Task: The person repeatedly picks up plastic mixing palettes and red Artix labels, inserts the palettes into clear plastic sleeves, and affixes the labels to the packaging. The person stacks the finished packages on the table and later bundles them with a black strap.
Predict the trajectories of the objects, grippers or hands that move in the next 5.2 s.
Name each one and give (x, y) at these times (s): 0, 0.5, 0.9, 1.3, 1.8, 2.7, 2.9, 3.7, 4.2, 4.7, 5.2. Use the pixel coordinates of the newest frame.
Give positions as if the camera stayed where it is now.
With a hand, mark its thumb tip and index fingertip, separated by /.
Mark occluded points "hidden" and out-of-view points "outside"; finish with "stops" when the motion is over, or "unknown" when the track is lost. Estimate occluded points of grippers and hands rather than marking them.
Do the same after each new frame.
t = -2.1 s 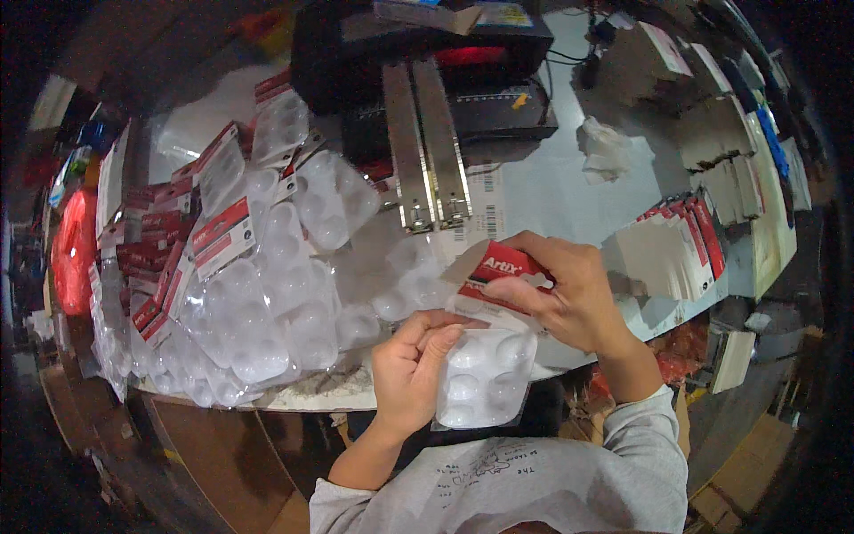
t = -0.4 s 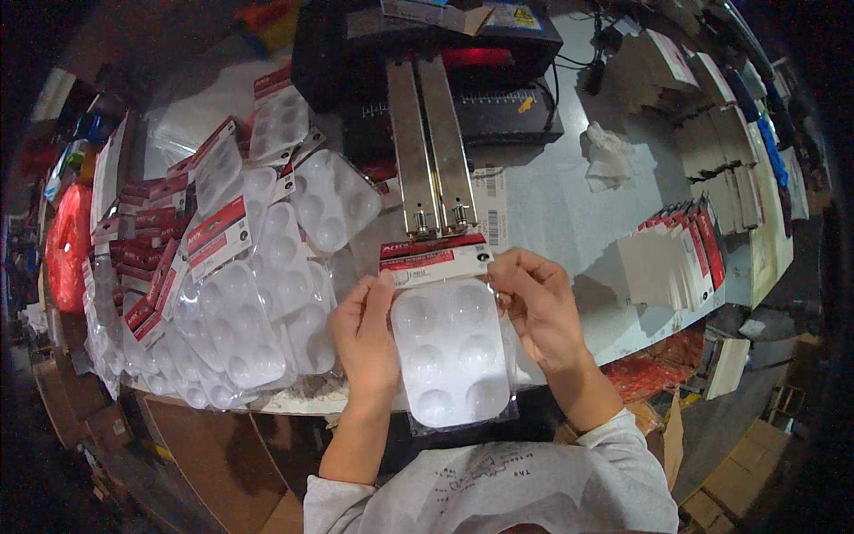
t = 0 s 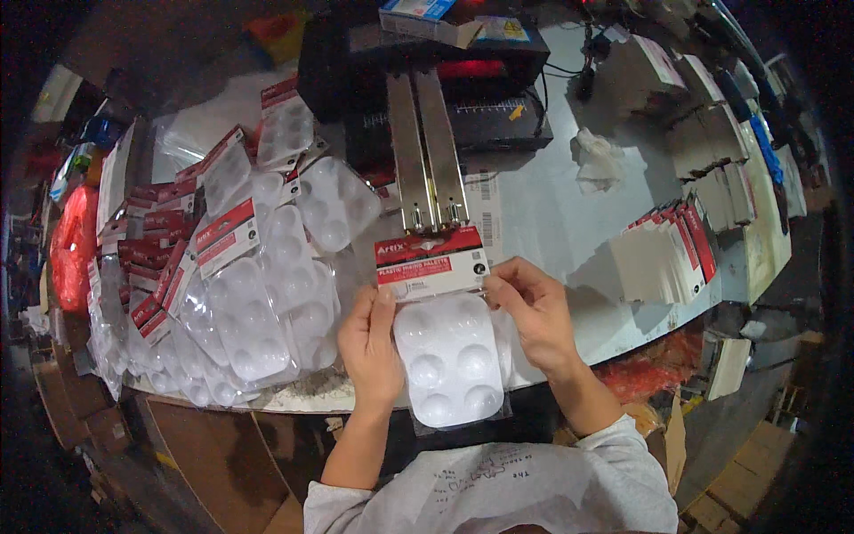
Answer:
white six-well palette in clear sleeve: (450, 359) (443, 309) (253, 354) (254, 315) (254, 315) (254, 315) (254, 315) hidden hidden hidden hidden
red Artix header label: (431, 264) (419, 216) (208, 258) (228, 227) (228, 227) (228, 227) (228, 227) hidden hidden hidden hidden
white six-well palette in clear sleeve: (504, 344) (504, 344) (504, 344) (504, 344) (466, 375) (445, 369) (442, 315) (252, 316) stops
red Artix header label: hidden hidden hidden (696, 230) (486, 306) (438, 285) (420, 225) (214, 258) stops
white six-well palette in clear sleeve: hidden hidden hidden hidden hidden (497, 353) (497, 353) (497, 353) (497, 353) (470, 365) (465, 364)
red Artix header label: hidden hidden hidden hidden hidden hidden hidden hidden (690, 239) (490, 294) (488, 301)
left hand: (383, 286)/(402, 296) (381, 244)/(389, 268) (201, 326)/(194, 308) (452, 322)/(433, 318) (452, 345)/(457, 343) (392, 308)/(402, 317) (381, 255)/(392, 269) (230, 334)/(206, 317) (442, 327)/(419, 327) (463, 343)/(456, 334) (450, 332)/(454, 337)
right hand: (488, 280)/(482, 285) (479, 239)/(471, 248) (680, 225)/(707, 204) (674, 232)/(697, 211) (468, 315)/(493, 290) (495, 309)/(490, 322) (483, 245)/(474, 257) (671, 244)/(702, 209) (659, 244)/(695, 220) (482, 300)/(496, 268) (472, 314)/(496, 290)

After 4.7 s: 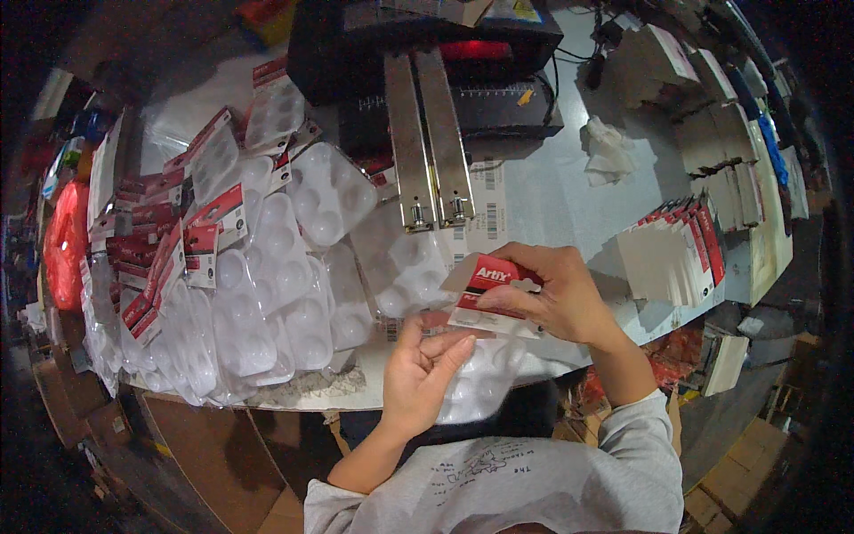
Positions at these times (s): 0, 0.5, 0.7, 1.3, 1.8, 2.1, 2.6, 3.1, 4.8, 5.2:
white six-well palette in clear sleeve: (474, 376) (468, 374) (468, 377) (454, 359) (436, 309) (431, 298) (172, 391) (197, 325) (196, 334) (205, 342)
red Artix header label: (494, 294) (492, 300) (487, 304) (445, 278) (418, 222) (417, 206) (132, 276) (184, 234) (173, 258) (185, 265)
stack of packaged Artix palettes: hidden hidden hidden hidden hidden hidden hidden (261, 257) (239, 271) (244, 269)
left hand: (464, 344)/(457, 333) (451, 332)/(455, 336) (451, 330)/(449, 335) (397, 312)/(407, 319) (374, 256)/(385, 269) (391, 244)/(394, 250) (195, 338)/(160, 314) (233, 305)/(216, 290) (213, 309)/(197, 281) (237, 311)/(205, 293)
right hand: (486, 300)/(501, 265) (475, 314)/(500, 288) (474, 326)/(499, 293) (506, 309)/(502, 321) (483, 244)/(474, 255) (488, 231)/(478, 240) (388, 300)/(386, 279) (261, 252)/(324, 230) (248, 293)/(287, 207) (271, 275)/(290, 175)

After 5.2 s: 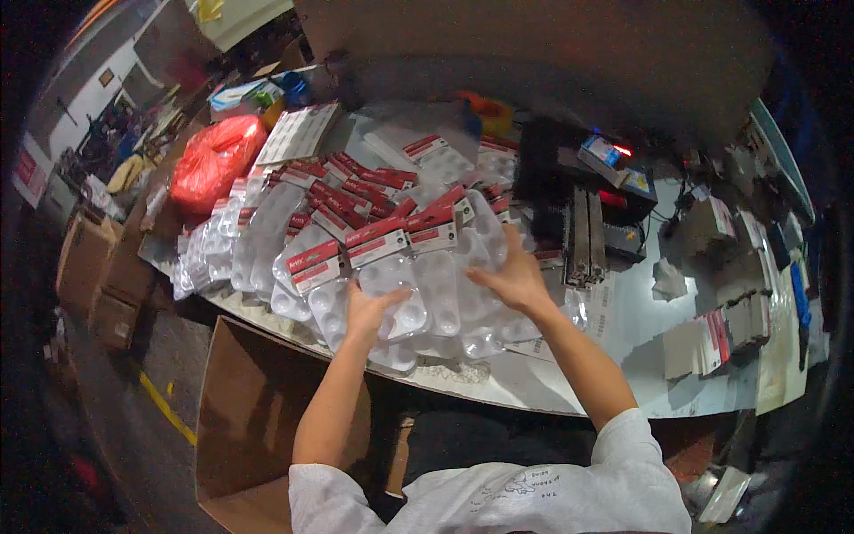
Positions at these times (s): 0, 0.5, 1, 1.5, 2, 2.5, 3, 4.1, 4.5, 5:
stack of packaged Artix palettes: (438, 267) (476, 249) (431, 272) (502, 298) (489, 369) (490, 380) (499, 425) (493, 431) (533, 410) (587, 353)
left hand: (407, 293)/(372, 272) (406, 297)/(373, 278) (411, 301)/(379, 267) (309, 300)/(289, 275) (492, 426)/(483, 377) (495, 433)/(478, 389) (485, 485)/(483, 439) (497, 486)/(496, 431) (513, 496)/(519, 414) (552, 428)/(560, 328)
right hand: (471, 275)/(504, 226) (506, 255)/(558, 193) (442, 299)/(481, 237) (530, 325)/(557, 269) (509, 415)/(527, 374) (523, 405)/(553, 363) (509, 498)/(507, 431) (519, 495)/(511, 424) (532, 478)/(569, 391) (573, 422)/(589, 372)

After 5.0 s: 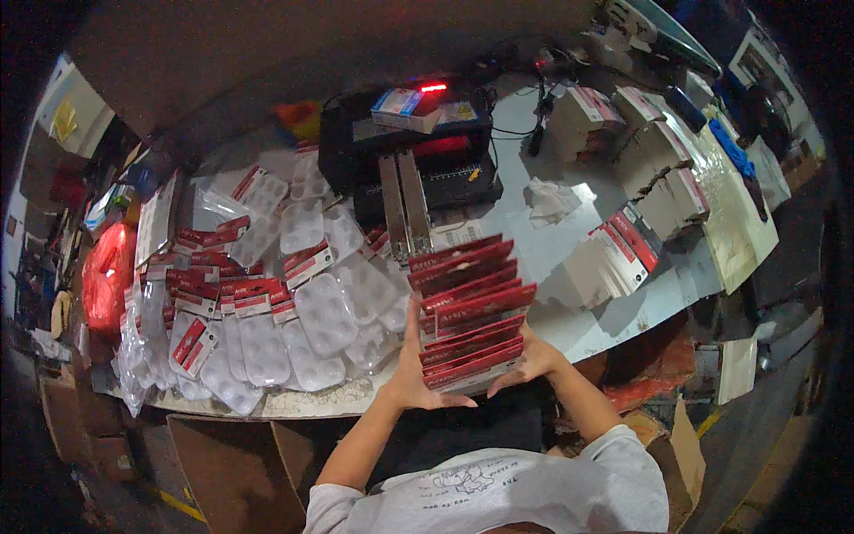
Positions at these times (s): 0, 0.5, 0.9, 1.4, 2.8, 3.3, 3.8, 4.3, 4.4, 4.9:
stack of packaged Artix palettes: (470, 323) (498, 350) (486, 350) (320, 311) hidden (342, 427) (328, 419) (321, 429) (322, 430) (334, 454)
left hand: (466, 413)/(426, 310) (475, 410)/(417, 322) (471, 402)/(425, 326) (325, 351)/(318, 314) unknown
right hand: (490, 396)/(478, 344) (497, 407)/(481, 344) (488, 403)/(470, 340) (343, 358)/(342, 299) (424, 448)/(420, 363) (407, 460)/(398, 434) (375, 508)/(365, 482) (383, 517)/(383, 450) (387, 517)/(384, 450) (388, 519)/(389, 467)

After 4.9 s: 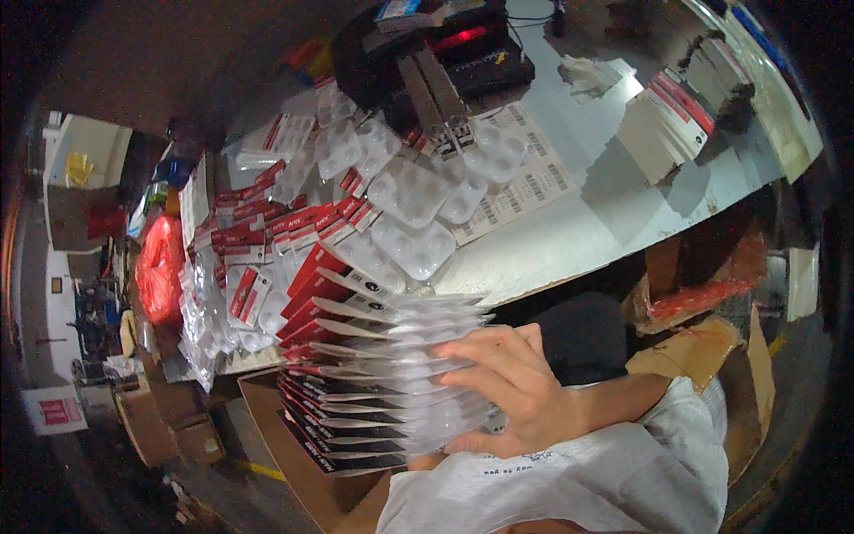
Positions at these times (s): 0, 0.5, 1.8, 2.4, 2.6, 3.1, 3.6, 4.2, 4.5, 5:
stack of packaged Artix palettes: (387, 367) (399, 376) hidden hidden hidden hidden hidden (491, 352) (511, 346) (498, 345)
large clear plastic bag: hidden hidden (268, 135) (281, 131) (285, 133) (285, 121) (343, 171) (453, 221) (468, 238) (453, 240)
right hand: (454, 444)/(451, 375) (451, 413)/(452, 337) (316, 120)/(318, 116) (337, 110)/(325, 114) (337, 116)/(323, 119) (298, 91)/(294, 97) (421, 190)/(403, 185) (470, 239)/(471, 226) (489, 266)/(484, 256) (494, 271)/(493, 269)

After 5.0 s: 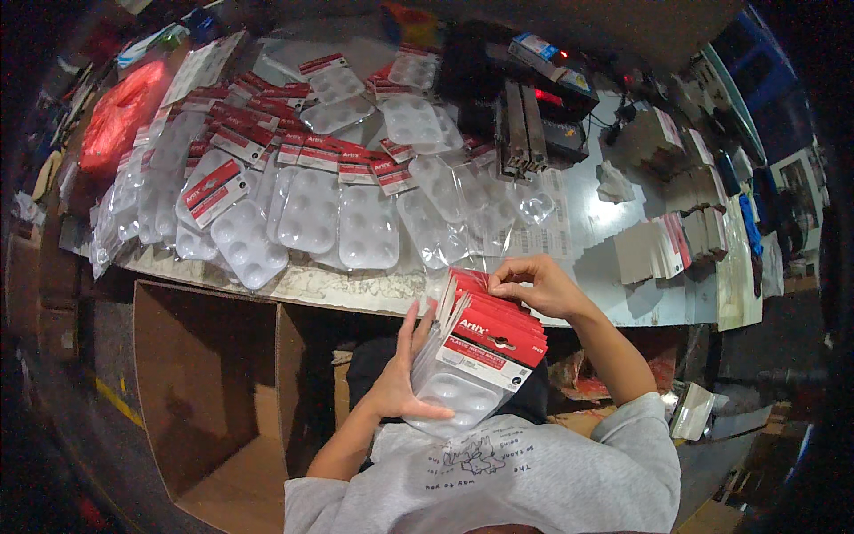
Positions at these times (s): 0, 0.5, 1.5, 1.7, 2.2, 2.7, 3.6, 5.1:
stack of packaged Artix palettes: (474, 358) (474, 350) (468, 347) (462, 347) (454, 345) (439, 365) (480, 355) (625, 310)
large clear plastic bag: (480, 247) (500, 240) (489, 268) (497, 261) (495, 277) (489, 300) (545, 305) (675, 320)
left hand: (453, 415)/(415, 303) (470, 399)/(437, 307) (461, 396)/(445, 336) (457, 393)/(438, 332) (450, 391)/(411, 320) (439, 424)/(395, 338) (482, 375)/(430, 309) (590, 361)/(551, 269)
right hand: (494, 291)/(491, 289) (494, 306)/(499, 299) (487, 366)/(472, 346) (522, 319)/(523, 299) (509, 328)/(530, 323) (505, 378)/(511, 363) (497, 379)/(501, 375) (626, 359)/(601, 308)

